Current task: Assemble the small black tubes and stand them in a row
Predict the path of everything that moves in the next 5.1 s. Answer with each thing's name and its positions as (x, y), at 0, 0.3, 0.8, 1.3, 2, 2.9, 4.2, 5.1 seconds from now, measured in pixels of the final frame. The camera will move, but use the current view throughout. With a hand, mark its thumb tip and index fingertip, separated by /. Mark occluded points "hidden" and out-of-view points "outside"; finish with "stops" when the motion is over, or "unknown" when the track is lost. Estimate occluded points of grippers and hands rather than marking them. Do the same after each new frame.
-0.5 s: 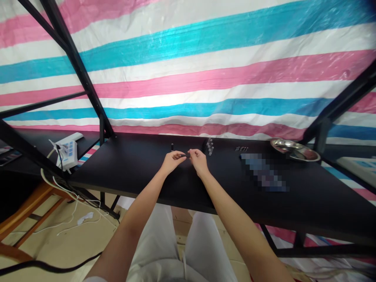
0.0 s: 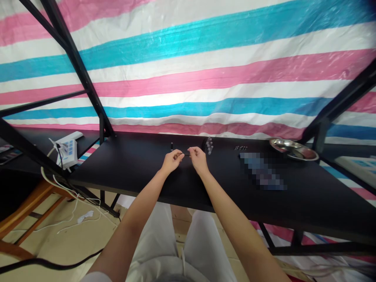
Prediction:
small clear tube piece: (189, 154) (189, 154) (188, 155) (189, 154) (184, 151) (186, 156) (210, 155) hidden
black tube with thin stem: (172, 145) (172, 145) (172, 145) (172, 145) (172, 145) (172, 145) (172, 145) (180, 149)
small clear tube piece: (172, 149) (172, 149) (172, 149) (172, 149) (172, 149) (172, 149) (172, 149) (185, 151)
left hand: (184, 155)/(183, 156) (183, 153)/(180, 161) (181, 151)/(177, 162) (184, 155)/(183, 156) (182, 153)/(178, 153) (183, 158)/(183, 158) (180, 156)/(180, 159) (174, 147)/(174, 140)
right hand: (189, 148)/(188, 151) (189, 148)/(187, 151) (188, 148)/(187, 152) (189, 148)/(188, 151) (189, 148)/(186, 149) (182, 159)/(184, 162) (209, 156)/(208, 156) (210, 155)/(213, 158)

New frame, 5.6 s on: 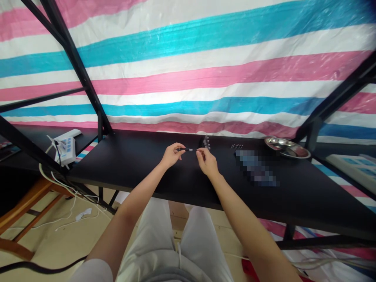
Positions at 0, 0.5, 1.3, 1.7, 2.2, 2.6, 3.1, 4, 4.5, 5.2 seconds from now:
black tube with thin stem: (183, 149) (183, 153) (178, 151) (184, 148) (198, 153) hidden hidden (172, 146) (168, 145) (168, 148)
small clear tube piece: (190, 150) (192, 155) (185, 153) (204, 157) (208, 156) (208, 158) (208, 158) (198, 154) (179, 148) (180, 150)
left hand: (185, 151)/(184, 148) (186, 156)/(187, 153) (178, 150)/(177, 151) (188, 152)/(186, 150) (201, 155)/(199, 155) (201, 158)/(198, 156) (201, 156)/(203, 149) (175, 146)/(173, 146) (169, 145)/(167, 145) (171, 146)/(170, 147)
right hand: (198, 152)/(196, 152) (194, 154)/(192, 158) (190, 157)/(186, 153) (202, 161)/(201, 160) (207, 157)/(208, 158) (207, 158)/(208, 158) (207, 159)/(209, 158) (197, 157)/(197, 157) (180, 152)/(181, 152) (181, 153)/(182, 154)

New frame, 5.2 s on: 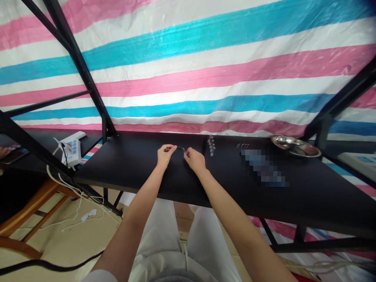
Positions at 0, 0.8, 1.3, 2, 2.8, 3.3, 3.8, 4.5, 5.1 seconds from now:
black tube with thin stem: hidden hidden hidden hidden hidden hidden hidden (202, 151) (182, 150)
small clear tube piece: hidden hidden hidden hidden hidden hidden hidden (213, 154) (204, 153)
black tube with thin stem: (173, 148) (175, 151) (176, 151) (170, 146) (159, 143) stops
small clear tube piece: (184, 150) (186, 152) (183, 152) (170, 150) (160, 147) hidden hidden (160, 147) (160, 147)
left hand: (176, 146)/(174, 147) (181, 151)/(179, 150) (181, 151)/(180, 151) (174, 148)/(173, 150) (161, 147)/(161, 147) (161, 147)/(160, 146) (167, 144)/(162, 134) (201, 154)/(202, 150) (185, 151)/(183, 150)
right hand: (186, 153)/(187, 154) (187, 153)/(187, 155) (185, 154)/(185, 154) (182, 156)/(180, 150) (183, 156)/(180, 155) (194, 147)/(191, 144) (224, 153)/(224, 149) (212, 157)/(213, 155) (207, 156)/(206, 157)

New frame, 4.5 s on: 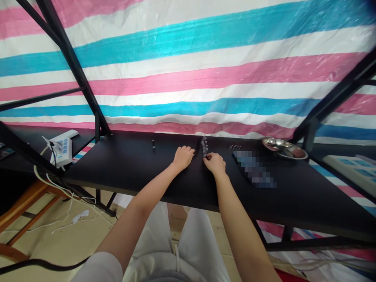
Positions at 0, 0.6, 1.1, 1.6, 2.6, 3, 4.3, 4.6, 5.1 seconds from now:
black tube with thin stem: (194, 153) (175, 151) (176, 154) (175, 154) (174, 155) (173, 155) (171, 149) stops
small clear tube piece: (205, 155) (197, 154) (191, 158) (181, 157) (179, 154) (179, 157) (180, 151) stops
left hand: (193, 155)/(195, 152) (177, 152)/(176, 151) (178, 154)/(177, 153) (178, 154)/(177, 154) (177, 157)/(176, 157) (175, 155)/(174, 155) (171, 148)/(170, 149) (173, 148)/(171, 149) (174, 148)/(173, 150)
right hand: (204, 158)/(206, 156) (199, 158)/(198, 158) (195, 160)/(189, 157) (190, 160)/(183, 153) (183, 157)/(175, 156) (182, 159)/(178, 157) (186, 152)/(185, 152) stops

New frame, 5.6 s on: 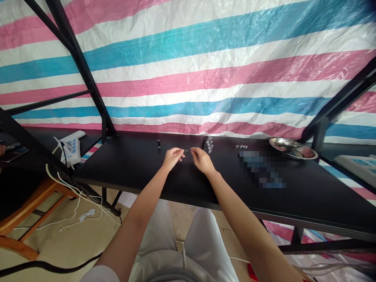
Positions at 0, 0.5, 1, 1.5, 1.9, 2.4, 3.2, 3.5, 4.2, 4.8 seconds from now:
black tube with thin stem: (182, 151) (183, 152) (183, 153) (182, 151) (182, 151) (169, 141) (164, 143) stops
small clear tube piece: (190, 150) (190, 152) (188, 153) (187, 154) (185, 154) (169, 146) (164, 147) stops
left hand: (184, 150)/(184, 153) (186, 152)/(185, 154) (187, 153)/(185, 153) (186, 155)/(186, 153) (184, 154)/(186, 154) (169, 141)/(169, 140) (163, 141)/(163, 141) (163, 141)/(163, 141) (163, 142)/(163, 140) (199, 154)/(206, 143)
right hand: (192, 153)/(189, 150) (190, 155)/(188, 151) (189, 156)/(187, 151) (186, 158)/(184, 154) (185, 158)/(184, 157) (186, 158)/(184, 157) (186, 158)/(184, 159) (186, 158)/(184, 159) (198, 149)/(196, 149) (212, 155)/(213, 150)

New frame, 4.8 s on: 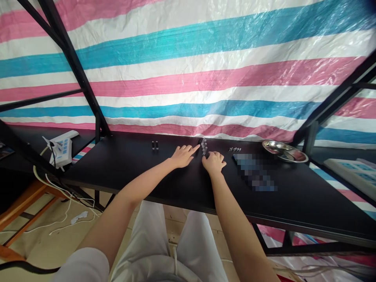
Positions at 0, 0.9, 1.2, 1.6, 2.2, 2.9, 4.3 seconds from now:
black tube with thin stem: (198, 150) (180, 152) (173, 153) (174, 154) (174, 153) (174, 154) (169, 143)
small clear tube piece: (204, 153) (204, 153) (204, 153) (204, 154) (190, 153) (186, 155) (168, 147)
left hand: (192, 156)/(199, 145) (182, 154)/(182, 153) (175, 154)/(175, 153) (175, 156)/(175, 154) (177, 153)/(175, 153) (177, 153)/(176, 153) (169, 144)/(168, 144)
right hand: (205, 157)/(207, 153) (203, 155)/(204, 154) (203, 155)/(204, 154) (203, 155)/(204, 154) (192, 155)/(193, 157) (189, 157)/(189, 159) (186, 156)/(185, 153)

